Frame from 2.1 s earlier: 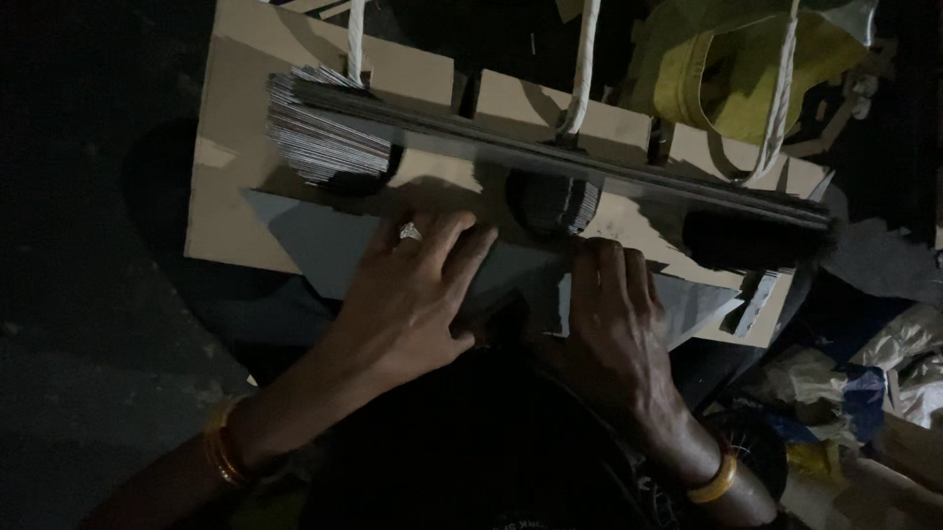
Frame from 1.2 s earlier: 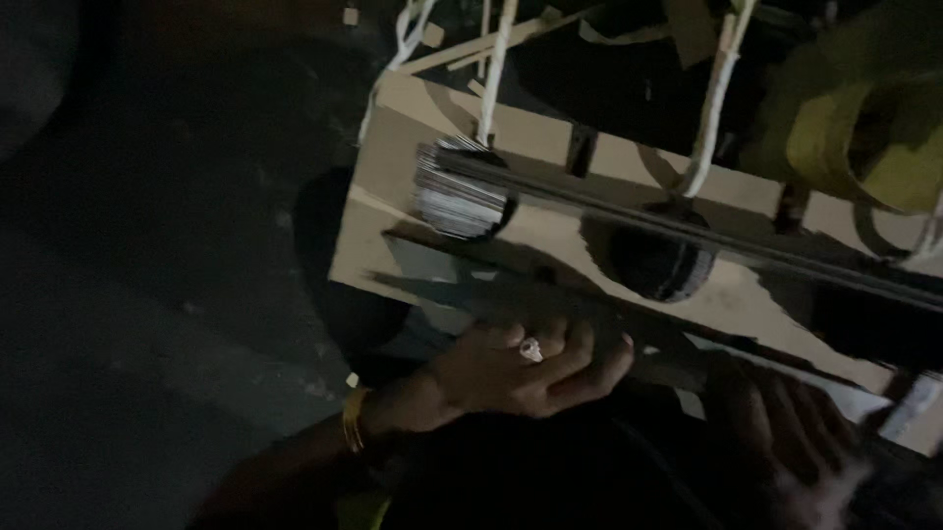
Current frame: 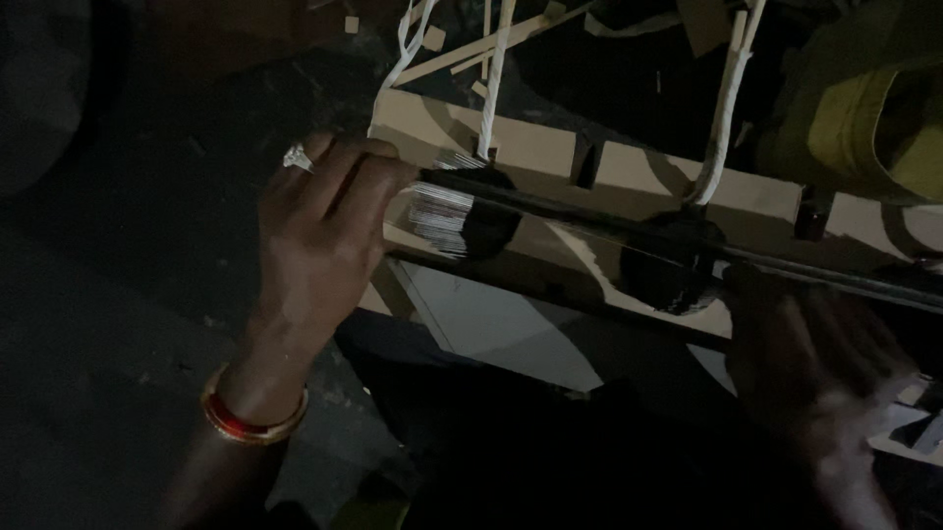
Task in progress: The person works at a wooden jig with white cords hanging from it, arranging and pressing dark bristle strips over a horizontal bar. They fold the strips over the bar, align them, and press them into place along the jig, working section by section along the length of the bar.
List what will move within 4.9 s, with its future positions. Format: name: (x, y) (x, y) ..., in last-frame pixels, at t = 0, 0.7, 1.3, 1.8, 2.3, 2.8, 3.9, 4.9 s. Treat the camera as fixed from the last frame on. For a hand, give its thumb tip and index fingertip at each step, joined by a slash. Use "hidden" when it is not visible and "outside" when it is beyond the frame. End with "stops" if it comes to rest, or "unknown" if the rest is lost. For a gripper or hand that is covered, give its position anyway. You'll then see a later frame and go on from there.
grey notched metal strip: (656, 253) (689, 255) (688, 255) (683, 255) (687, 255) hidden hidden hidden
grey notched metal strip: (619, 350) (619, 350) (619, 350) (619, 350) (619, 350) (626, 364) (616, 366) (706, 308)
left hand: (410, 171)/(404, 166) (405, 206)/(402, 200) (429, 210)/(435, 196) (457, 215)/(466, 204) (477, 216)/(479, 207) (579, 409)/(587, 317) (602, 359)/(627, 343) (746, 314)/(784, 294)
right hand: (741, 290)/(767, 270) (817, 284)/(842, 292) (811, 284)/(816, 283) (827, 297)/(816, 296) (812, 304)/(824, 298) (643, 415)/(705, 357) outside/(942, 460) outside

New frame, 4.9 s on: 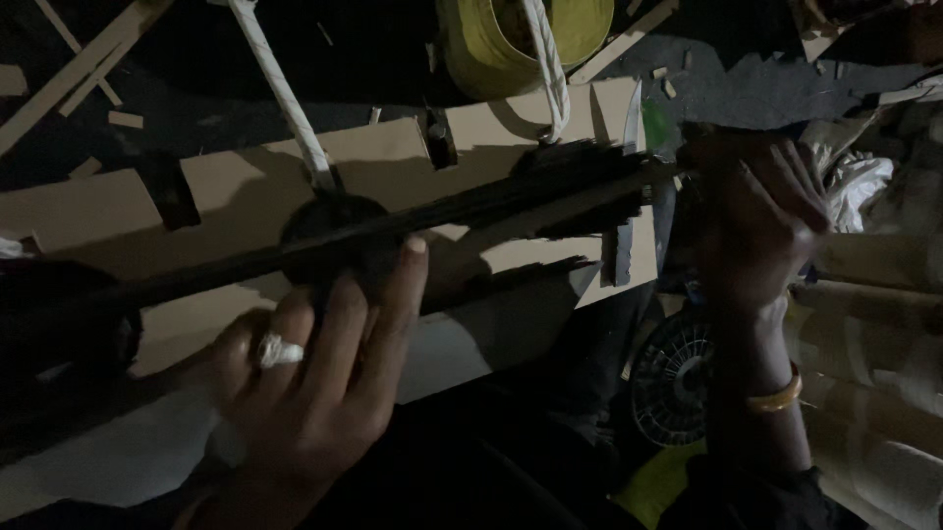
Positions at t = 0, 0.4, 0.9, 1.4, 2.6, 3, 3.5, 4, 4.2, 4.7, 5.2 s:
grey notched metal strip: (361, 283) (354, 255) (347, 249) (347, 241) (328, 229) (334, 228) hidden hidden hidden hidden hidden
grey notched metal strip: (405, 361) (405, 361) (405, 361) (405, 361) (405, 361) (405, 361) (405, 361) (405, 361) (405, 361) (405, 361) (366, 371)
left hand: (383, 275)/(398, 241) (339, 267)/(331, 248) (310, 251)/(307, 245) (306, 249)/(302, 248) (138, 293)/(130, 304) (132, 291)/(144, 295) (333, 387)/(261, 313) (364, 426)/(312, 330) (357, 417)/(308, 328) (362, 419)/(309, 329) (335, 412)/(305, 370)
right hand: (701, 146)/(691, 155) (676, 172)/(690, 155) (652, 177)/(662, 158) (652, 176)/(660, 161) (607, 171)/(615, 182) (598, 175)/(612, 192) (489, 316)/(489, 255) (401, 398)/(403, 321) (402, 394)/(402, 314) (401, 391)/(397, 314) (436, 384)/(466, 325)

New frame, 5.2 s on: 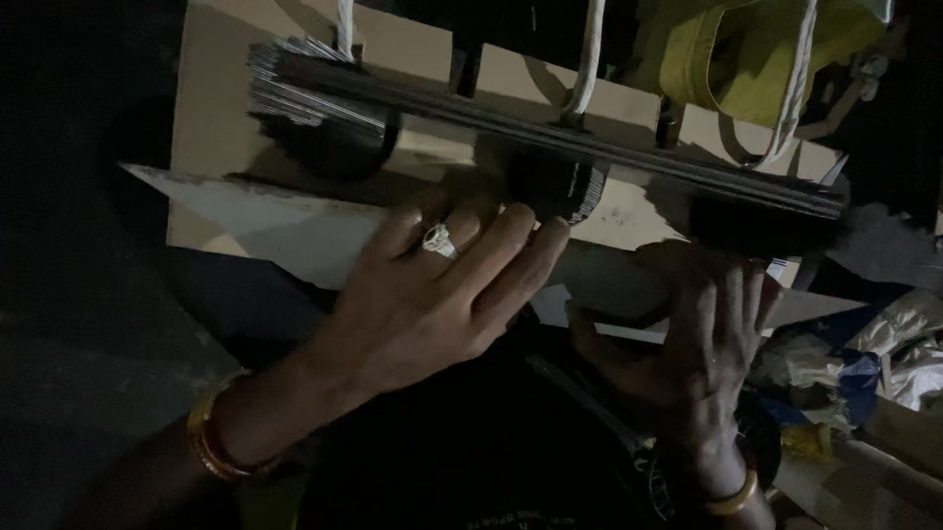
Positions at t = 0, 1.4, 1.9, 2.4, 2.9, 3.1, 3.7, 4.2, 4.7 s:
grey notched metal strip: (542, 268) (520, 265) (531, 269) (534, 274) (526, 186) (518, 158) (522, 153) (551, 150) (552, 153)
left hand: (512, 285)/(546, 228) (480, 325)/(485, 218) (499, 329)/(510, 224) (515, 297)/(510, 271) (249, 76)/(239, 81) (245, 35)/(247, 36) (223, 41)/(215, 46) (228, 95)/(226, 86) (218, 105)/(220, 96)
right hand: (581, 309)/(651, 265) (537, 312)/(574, 241) (541, 308)/(579, 258) (621, 304)/(632, 289) (610, 252)/(619, 233) (610, 237)/(617, 217) (610, 195)/(621, 168) (655, 169)/(670, 179) (636, 170)/(655, 173)

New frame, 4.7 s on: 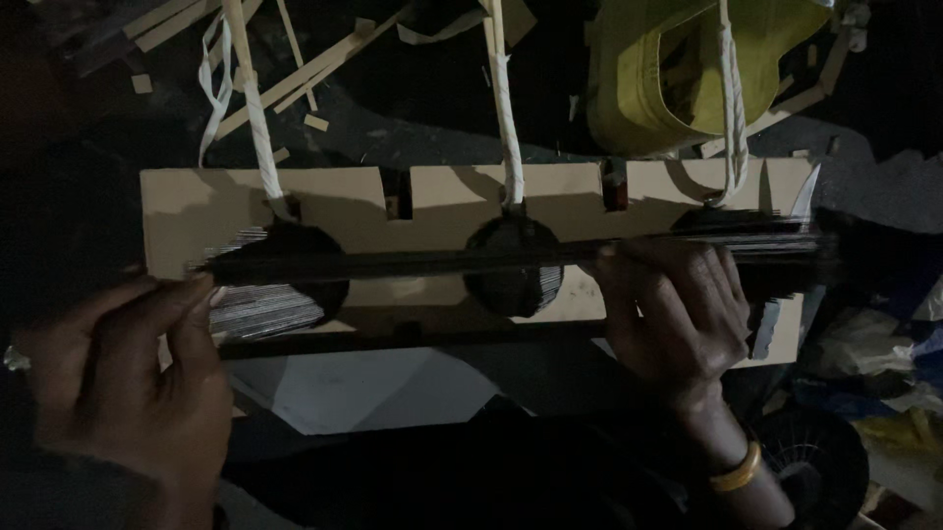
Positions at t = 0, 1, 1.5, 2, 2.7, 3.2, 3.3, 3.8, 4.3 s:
grey notched metal strip: (498, 368) (498, 368) (498, 368) (508, 366) (467, 382) (544, 294) (548, 290) (547, 285) (517, 268)
left hand: (195, 307)/(194, 301) (269, 284)/(276, 272) (489, 425)/(470, 332) (490, 422)/(458, 335) (425, 408)/(450, 378) (549, 290)/(586, 258) (556, 284)/(588, 249) (558, 281)/(609, 254) (512, 274)/(520, 259)
right hand: (598, 258)/(616, 260) (628, 262)/(622, 263) (559, 407)/(565, 339) (518, 401)/(564, 336) (729, 382)/(710, 360) (877, 255)/(873, 259) (885, 265)/(872, 259) (895, 261)/(884, 256) (827, 284)/(847, 254)

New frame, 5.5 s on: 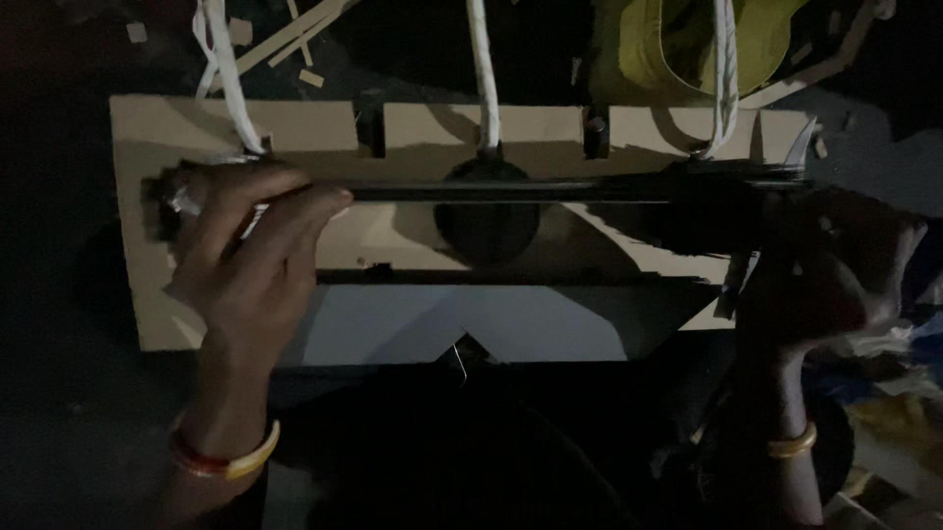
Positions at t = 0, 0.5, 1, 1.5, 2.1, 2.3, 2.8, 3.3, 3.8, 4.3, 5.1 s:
grey notched metal strip: (467, 311) (467, 311) (467, 311) (467, 311) (467, 311) (467, 311) (472, 305) (479, 305) (431, 222) (413, 211) (458, 201)
left hand: (343, 196)/(337, 185) (318, 189)/(325, 197) (320, 192)/(323, 203) (328, 192)/(313, 216) (444, 366)/(433, 271) (469, 367)/(431, 278) (462, 365)/(434, 272) (455, 343)/(457, 318) (143, 186)/(118, 188) (113, 183)/(100, 192) (143, 224)/(135, 221)
right hand: (779, 211)/(789, 208) (751, 198)/(754, 208) (737, 195)/(743, 209) (739, 207)/(739, 203) (491, 358)/(514, 280) (492, 349)/(513, 277) (489, 353)/(512, 279) (611, 316)/(621, 276) (586, 271)/(595, 242) (565, 232)/(575, 208) (573, 197)/(587, 196)

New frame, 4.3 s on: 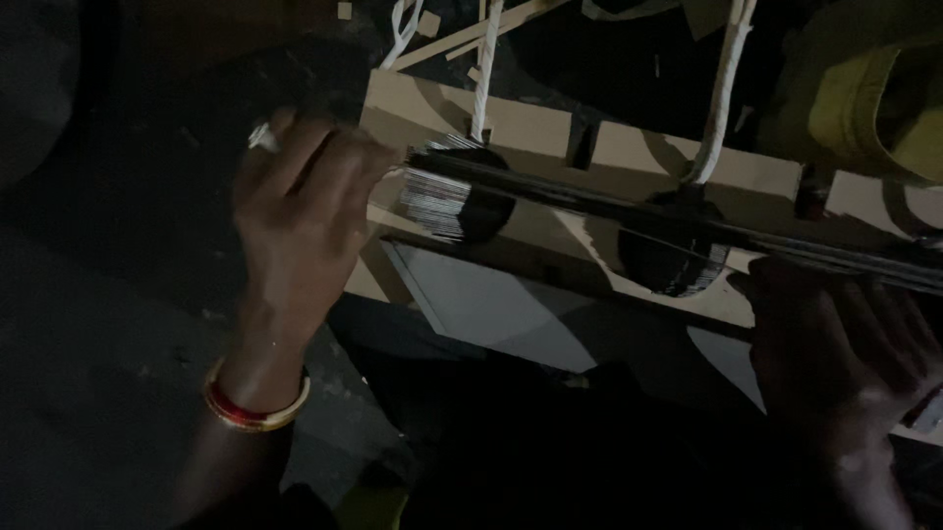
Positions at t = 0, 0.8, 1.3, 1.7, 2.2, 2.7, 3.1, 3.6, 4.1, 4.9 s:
grey notched metal strip: (634, 236) (678, 236) (688, 233) (689, 233) (684, 234) (684, 232) hidden hidden hidden hidden
grey notched metal strip: (604, 339) (604, 339) (604, 339) (604, 339) (604, 339) (604, 339) (604, 339) (636, 353) (656, 325) (708, 276)
left hand: (394, 151)/(386, 157) (382, 187)/(380, 183) (397, 183)/(393, 185) (413, 185)/(418, 179) (449, 190)/(456, 189) (470, 204)/(476, 187) (587, 383)/(587, 296) (577, 400)/(588, 323) (615, 331)/(649, 303) (750, 283)/(801, 252)
right hand: (758, 292)/(779, 271) (796, 261)/(818, 265) (812, 263)/(830, 267) (812, 271)/(812, 273) (844, 277)/(835, 292) (827, 293)/(824, 268) (649, 386)/(691, 327) (645, 381)/(703, 348) outside outside

